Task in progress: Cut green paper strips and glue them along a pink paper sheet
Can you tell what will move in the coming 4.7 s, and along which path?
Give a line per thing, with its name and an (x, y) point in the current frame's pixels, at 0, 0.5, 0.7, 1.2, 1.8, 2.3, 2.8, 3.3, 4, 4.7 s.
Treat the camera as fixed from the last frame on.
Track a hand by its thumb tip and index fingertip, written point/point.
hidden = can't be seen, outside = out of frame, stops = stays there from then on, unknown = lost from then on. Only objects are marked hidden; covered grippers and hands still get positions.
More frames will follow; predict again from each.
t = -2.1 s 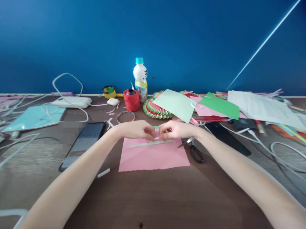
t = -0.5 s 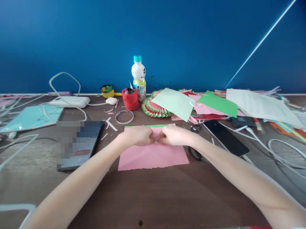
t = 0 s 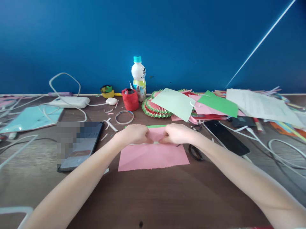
pink paper sheet with green edge: (153, 150) (153, 150) (151, 149) (137, 150) (141, 147) stops
long pale green paper strip: (154, 143) (153, 143) (150, 142) (133, 145) (138, 142) stops
pale green paper sheet: (175, 102) (175, 102) (175, 102) (175, 102) (174, 99) (165, 95) (145, 104) (144, 103) (139, 100) (138, 103)
black-handled scissors: (193, 150) (193, 150) (193, 150) (193, 150) (193, 150) (193, 150) (193, 150) (193, 150) (195, 146) (191, 123)
left hand: (154, 142)/(144, 142) (149, 144)/(141, 141) (145, 143)/(137, 142) (137, 125)/(134, 130) (146, 135)/(145, 134) (151, 110)/(153, 117) (138, 106)/(140, 99) (135, 107)/(135, 101) (127, 100)/(108, 82) (131, 98)/(137, 97)
right hand: (160, 143)/(172, 143) (167, 143)/(178, 143) (167, 142)/(177, 141) (158, 140)/(168, 139) (165, 121)/(167, 119) (175, 104)/(169, 98) (178, 126)/(177, 128) (188, 128)/(182, 128) (185, 130)/(177, 123) (181, 112)/(179, 113)

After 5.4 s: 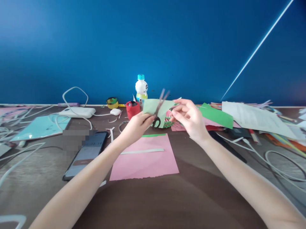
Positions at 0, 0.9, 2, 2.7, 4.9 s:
pale green paper sheet: (157, 109) (150, 109) (128, 91) (132, 93) (132, 95)
black-handled scissors: (159, 111) (170, 112) (166, 121) (169, 122) (168, 119)
left hand: (155, 117)/(157, 123) (148, 118)/(152, 116) (121, 103)/(119, 95) (123, 104)/(122, 97) (124, 104)/(123, 97)
right hand: (172, 113)/(172, 107) (165, 124)/(167, 115) (161, 130)/(163, 126) (162, 125)/(166, 123) (163, 128)/(168, 125)

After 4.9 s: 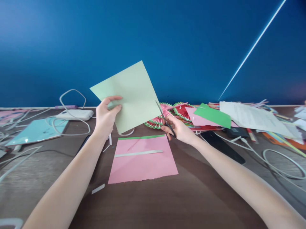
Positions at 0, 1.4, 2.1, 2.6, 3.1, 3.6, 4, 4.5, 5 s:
pale green paper sheet: (130, 97) (140, 116) (140, 117) (140, 117) (136, 114) (131, 107) (133, 106) (156, 103) (183, 111)
black-handled scissors: (165, 120) (172, 134) (171, 135) (171, 135) (177, 132) (189, 117) (192, 119) (203, 119) (203, 119)
left hand: (121, 107)/(121, 99) (132, 116)/(133, 110) (132, 117)/(134, 111) (132, 117)/(133, 111) (129, 114)/(130, 109) (124, 116)/(125, 106) (121, 116)/(127, 105) (139, 117)/(143, 106) (125, 134)/(126, 135)
right hand: (160, 129)/(166, 126) (175, 144)/(172, 140) (175, 145)/(173, 141) (176, 145)/(175, 141) (179, 141)/(177, 137) (187, 120)/(189, 113) (194, 119)/(195, 114) (173, 111)/(172, 107) (196, 111)/(202, 103)

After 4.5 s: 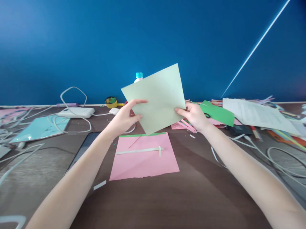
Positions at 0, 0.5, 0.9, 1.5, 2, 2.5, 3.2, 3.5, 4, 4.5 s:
pale green paper sheet: (156, 99) (185, 108) stops
thin roll of double-sided tape: (127, 127) (127, 127) (126, 126) (154, 128) (154, 123) (155, 123) (156, 122) (156, 123) (157, 131) (157, 134)
left hand: (139, 114)/(143, 103) (125, 132)/(127, 133) (129, 117)/(130, 121) (147, 128)/(149, 129) (157, 129)/(161, 127) (157, 129)/(158, 130) (160, 127)/(159, 121) (160, 127)/(159, 124) (162, 131)/(158, 128) (159, 130)/(157, 128)
right hand: (175, 108)/(174, 104) (198, 108)/(205, 99) (190, 106)/(189, 102) (162, 130)/(156, 126) (162, 122)/(155, 117) (162, 123)/(160, 116) (162, 121)/(162, 122) (162, 123)/(161, 122) (162, 123)/(160, 116) (161, 124)/(160, 126)

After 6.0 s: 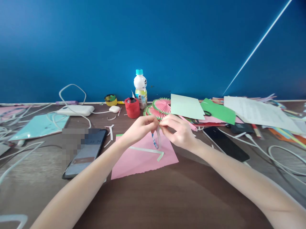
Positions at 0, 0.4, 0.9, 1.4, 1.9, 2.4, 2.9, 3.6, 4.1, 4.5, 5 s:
thin roll of double-sided tape: (155, 136) (154, 134) (152, 132) (150, 128) (147, 123) (147, 116) (138, 119) (140, 125) (140, 126) (136, 129) (130, 133)
small piece of white tape: hidden hidden hidden hidden hidden (157, 121) (165, 117) (164, 112) (167, 110) (165, 112) (163, 115)
left hand: (156, 125)/(154, 131) (155, 123)/(152, 128) (151, 119)/(148, 124) (148, 116)/(148, 118) (142, 112)/(142, 114) (154, 124)/(147, 113) (142, 120)/(141, 113) (146, 120)/(145, 125) (146, 115)/(135, 120) (139, 118)/(134, 120) (132, 131)/(135, 132)
right hand: (163, 125)/(160, 131) (163, 126)/(158, 130) (162, 128)/(156, 132) (160, 130)/(156, 135) (158, 134)/(155, 138) (162, 124)/(161, 126) (166, 119)/(166, 121) (166, 117)/(164, 113) (168, 116)/(165, 111) (162, 145)/(156, 132) (160, 145)/(155, 132)

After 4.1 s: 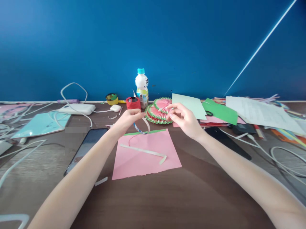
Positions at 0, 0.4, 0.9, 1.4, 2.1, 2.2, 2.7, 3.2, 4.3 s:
long pale green paper strip: (143, 150) (143, 150) (143, 150) (154, 150) stops
thin roll of double-sided tape: (142, 125) (137, 129) (131, 133) (126, 136) stops
short pale green paper strip: (163, 160) (163, 160) (163, 160) (163, 160) (158, 146) (158, 147) (160, 146) (161, 146) (165, 146)
small piece of white tape: (169, 109) (167, 112) (165, 115) (162, 117) (163, 122) (162, 123) (162, 123) (162, 123) (161, 136)
left hand: (147, 114)/(136, 119) (141, 117)/(135, 119) (133, 131)/(136, 131) (152, 145)/(150, 148) (146, 146)/(149, 148) (149, 145)/(154, 147) (157, 152)/(162, 150) (157, 151)/(163, 149) (153, 137)/(153, 141)
right hand: (170, 115)/(166, 110) (164, 144)/(157, 132) (161, 144)/(156, 131) (163, 132)/(161, 119) (168, 142)/(163, 124) (168, 142)/(162, 124) (168, 143)/(162, 125) (168, 143)/(162, 125) (169, 135)/(167, 137)

